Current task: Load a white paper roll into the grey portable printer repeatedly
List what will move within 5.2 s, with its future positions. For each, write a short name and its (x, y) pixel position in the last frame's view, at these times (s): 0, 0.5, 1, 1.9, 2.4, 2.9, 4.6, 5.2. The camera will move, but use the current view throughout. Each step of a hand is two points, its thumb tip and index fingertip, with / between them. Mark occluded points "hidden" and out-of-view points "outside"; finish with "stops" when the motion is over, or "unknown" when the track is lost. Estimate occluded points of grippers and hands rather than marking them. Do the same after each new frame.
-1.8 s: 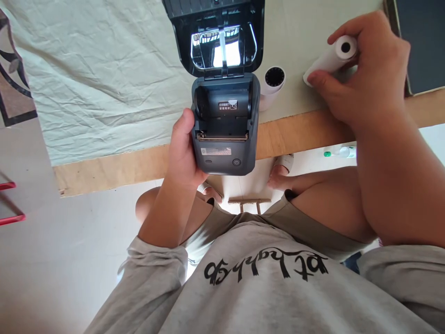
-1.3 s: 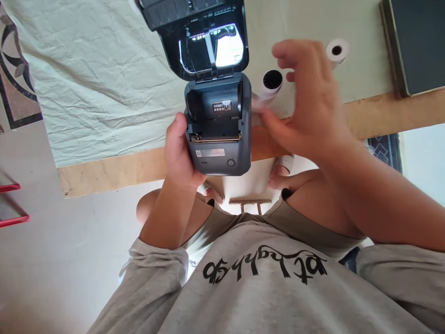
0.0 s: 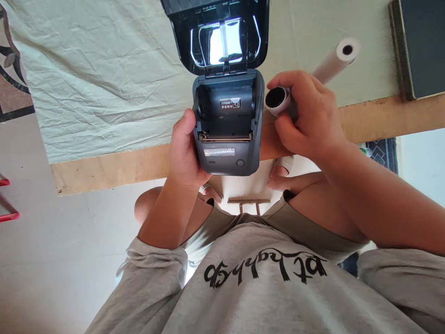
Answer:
grey portable printer: (228, 122) (229, 124) (237, 127) (238, 125) (245, 125) (240, 128) (243, 129) (244, 132)
white paper roll with wide black core: (279, 102) (283, 99) (260, 112) (240, 132) (247, 156) (240, 160) (246, 132) (247, 137)
left hand: (180, 102)/(225, 107) (178, 99)/(225, 112) (213, 102)/(231, 108) (235, 134)/(225, 110) (236, 149)/(225, 108) (230, 129)/(232, 114) (225, 119)/(234, 113) (226, 125)/(238, 114)
right hand: (282, 118)/(269, 96) (272, 118)/(279, 69) (267, 121)/(259, 96) (272, 145)/(280, 123) (296, 86)/(279, 57) (245, 148)/(244, 87) unknown

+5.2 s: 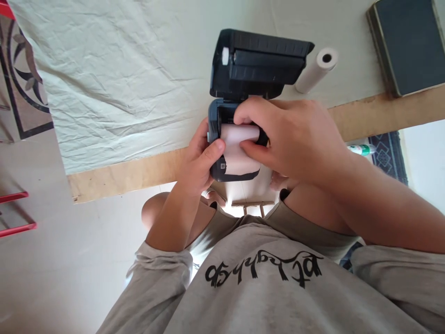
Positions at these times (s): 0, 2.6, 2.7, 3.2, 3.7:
grey portable printer: (236, 137) (229, 133) (229, 134) (226, 133) (234, 133)
white paper roll with narrow core: (317, 71) (245, 116) (239, 114) (223, 138) (234, 142)
white paper roll with wide black core: (240, 142) hidden hidden (265, 89) (265, 89)
left hand: (219, 133)/(230, 121) (197, 119)/(222, 117) (208, 124)/(224, 117) (205, 130)/(220, 124) (232, 151)/(224, 124)
right hand: (246, 142)/(244, 130) (256, 131)/(248, 110) (254, 125)/(239, 121) (235, 151)/(240, 160) (287, 99)/(250, 72)

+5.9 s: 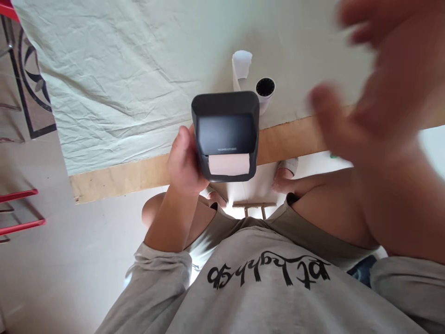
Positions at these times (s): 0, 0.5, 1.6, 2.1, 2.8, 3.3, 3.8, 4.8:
grey portable printer: (226, 135) (222, 139) (232, 143) (222, 136) stops
white paper roll with narrow core: (229, 163) (224, 167) (236, 149) (357, 46) (320, 61) stops
white paper roll with wide black core: (263, 94) (263, 94) (263, 94) (263, 94) (263, 94) (259, 94) (263, 98) (271, 107)
left hand: (176, 120)/(216, 123) (193, 127)/(211, 133) (205, 130)/(226, 129) (184, 119)/(214, 120) stops
right hand: (311, 97)/(320, 36) (228, 149)/(211, 123) (246, 146)/(230, 127) (326, 44)/(304, 63) (293, 87)/(320, 19) (264, 111)/(245, 87) unknown

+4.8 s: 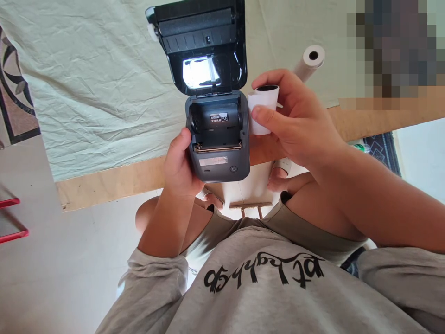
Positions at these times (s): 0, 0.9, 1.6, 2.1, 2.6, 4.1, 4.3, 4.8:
grey portable printer: (218, 135) (219, 133) (221, 137) (221, 136) (219, 135) (222, 135) (223, 136) (230, 139)
white paper roll with wide black core: (264, 109) (272, 87) (222, 136) (223, 141) (228, 164) (223, 159) (224, 160) (234, 140)
left hand: (178, 121)/(212, 122) (183, 118)/(213, 119) (192, 124)/(214, 119) (222, 149)/(214, 124) (210, 160)/(208, 125) (178, 120)/(209, 128) (185, 121)/(206, 132) (202, 133)/(220, 122)
right hand: (252, 110)/(253, 90) (265, 99)/(255, 49) (232, 136)/(235, 149) (256, 119)/(259, 81) (245, 120)/(238, 82) (228, 153)/(229, 87) (228, 155)/(229, 81) (263, 97)/(257, 53)

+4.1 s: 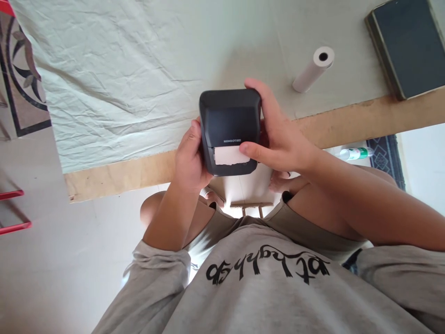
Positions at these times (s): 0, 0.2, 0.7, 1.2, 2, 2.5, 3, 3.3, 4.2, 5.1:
grey portable printer: (230, 131) (232, 131) (240, 134) (240, 137) (236, 134) (230, 129) (232, 131) (232, 130) (235, 132) (231, 133)
white paper roll with narrow core: (314, 69) (314, 69) (314, 69) (314, 69) (314, 69) (314, 69) (314, 69) (325, 64) (268, 102) (229, 134)
white paper roll with wide black core: (231, 155) (231, 156) (242, 136) (241, 139) (325, 62) (273, 93) (276, 96) stops
left hand: (189, 115)/(217, 124) (196, 116)/(214, 128) (213, 128)/(229, 118) (220, 132)/(233, 122) (201, 118)/(228, 111) (195, 114)/(225, 109) (200, 117)/(223, 111) (204, 115)/(224, 111) (208, 116)/(223, 110) (228, 141)/(220, 121)
right hand: (236, 148)/(239, 85) (237, 150)/(240, 78) (278, 93)/(272, 51) (249, 129)/(251, 130) (317, 58)/(300, 67) (263, 113)/(271, 87) (317, 80)/(329, 30) (317, 86)/(317, 46) (266, 118)/(275, 85) (238, 155)/(247, 155)

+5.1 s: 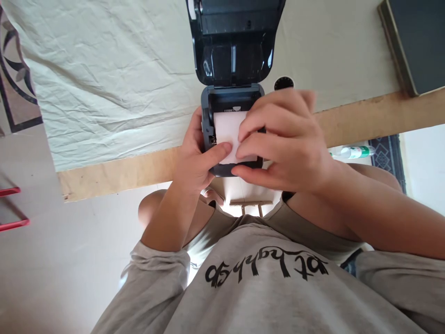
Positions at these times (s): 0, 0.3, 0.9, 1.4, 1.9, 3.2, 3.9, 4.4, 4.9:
grey portable printer: (232, 130) (237, 130) (222, 126) (219, 124) (218, 125) (227, 125) (228, 124) (241, 130) (243, 134)
white paper roll with narrow core: (231, 132) (241, 136) (225, 161) (221, 157) (221, 158) (229, 154) (232, 155) (243, 132) (246, 137)
left hand: (229, 138)/(221, 117) (237, 149)/(223, 107) (202, 132)/(216, 119) (195, 124)/(217, 121) (198, 126)/(217, 117) (172, 102)/(220, 117) (200, 112)/(211, 117) (217, 119)/(230, 114) (226, 126)/(235, 114)
right hand: (240, 154)/(250, 154) (292, 95)/(300, 19) (294, 104)/(301, 97) (267, 127)/(259, 147) (268, 128)/(261, 145) (261, 134)/(266, 133) (248, 145)/(251, 125) (284, 99)/(277, 105) (255, 131)/(251, 125)

